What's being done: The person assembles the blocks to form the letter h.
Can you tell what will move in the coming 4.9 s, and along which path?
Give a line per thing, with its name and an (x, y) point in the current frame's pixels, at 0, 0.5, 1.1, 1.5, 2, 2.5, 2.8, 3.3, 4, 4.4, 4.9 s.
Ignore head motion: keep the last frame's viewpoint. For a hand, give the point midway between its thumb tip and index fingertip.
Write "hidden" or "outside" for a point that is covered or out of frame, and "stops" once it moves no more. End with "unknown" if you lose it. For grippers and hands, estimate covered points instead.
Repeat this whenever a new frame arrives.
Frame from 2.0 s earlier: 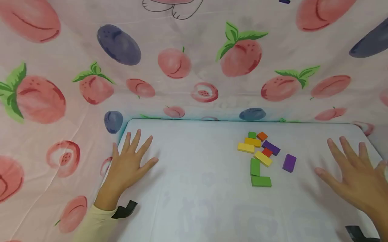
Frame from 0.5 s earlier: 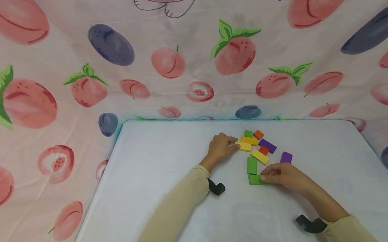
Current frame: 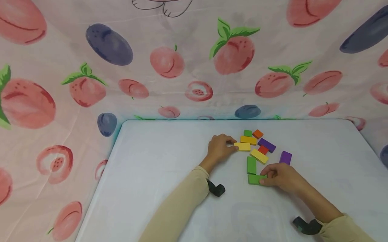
yellow rectangular block: (243, 147) (240, 148) (216, 155) (201, 161) (201, 171) (198, 183) stops
green rectangular block: (257, 179) (257, 182) (247, 166) (231, 152) (215, 149) (203, 152) (201, 158) (202, 162) stops
left hand: (237, 145) (234, 149) (216, 155) (201, 163) (202, 167) (199, 179) stops
right hand: (260, 180) (259, 183) (248, 167) (231, 150) (216, 147) (204, 150) (202, 156) (202, 160) stops

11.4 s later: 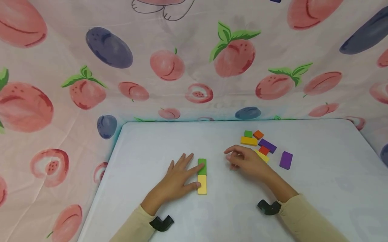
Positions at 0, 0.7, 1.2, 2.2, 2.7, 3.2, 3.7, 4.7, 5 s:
green rectangular block: (252, 165) (252, 165) (252, 165) (252, 165) (252, 165) (251, 167) (252, 166) (248, 163) (239, 156)
right hand: (226, 157) (257, 163) (260, 163) (258, 162) (255, 163) (254, 163) (253, 164) (249, 158) (241, 152)

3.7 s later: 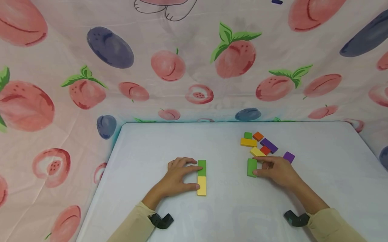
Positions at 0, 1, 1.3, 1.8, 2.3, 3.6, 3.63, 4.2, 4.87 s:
green rectangular block: (252, 167) (248, 164) (240, 157) (222, 153) (209, 149) (203, 150) stops
right hand: (253, 165) (249, 160) (241, 153) (223, 149) (211, 146) (205, 148) stops

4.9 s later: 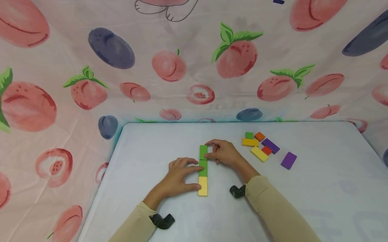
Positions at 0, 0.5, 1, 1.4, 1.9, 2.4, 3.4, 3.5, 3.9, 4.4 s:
right hand: (205, 150) (205, 151) (205, 151) (206, 150) (205, 151) (205, 151) (228, 141) (235, 139) (257, 142) (260, 151)

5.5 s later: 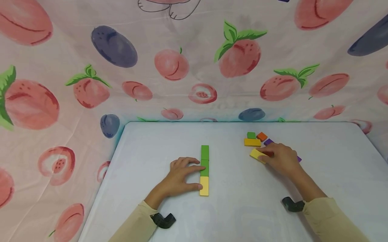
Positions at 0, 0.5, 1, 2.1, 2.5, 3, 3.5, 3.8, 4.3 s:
yellow rectangular block: (258, 155) (256, 157) (249, 155) (228, 143) (219, 139) (211, 134) (209, 135) stops
right hand: (259, 153) (253, 155) (247, 152) (228, 141) (220, 137) (213, 131) (210, 132) stops

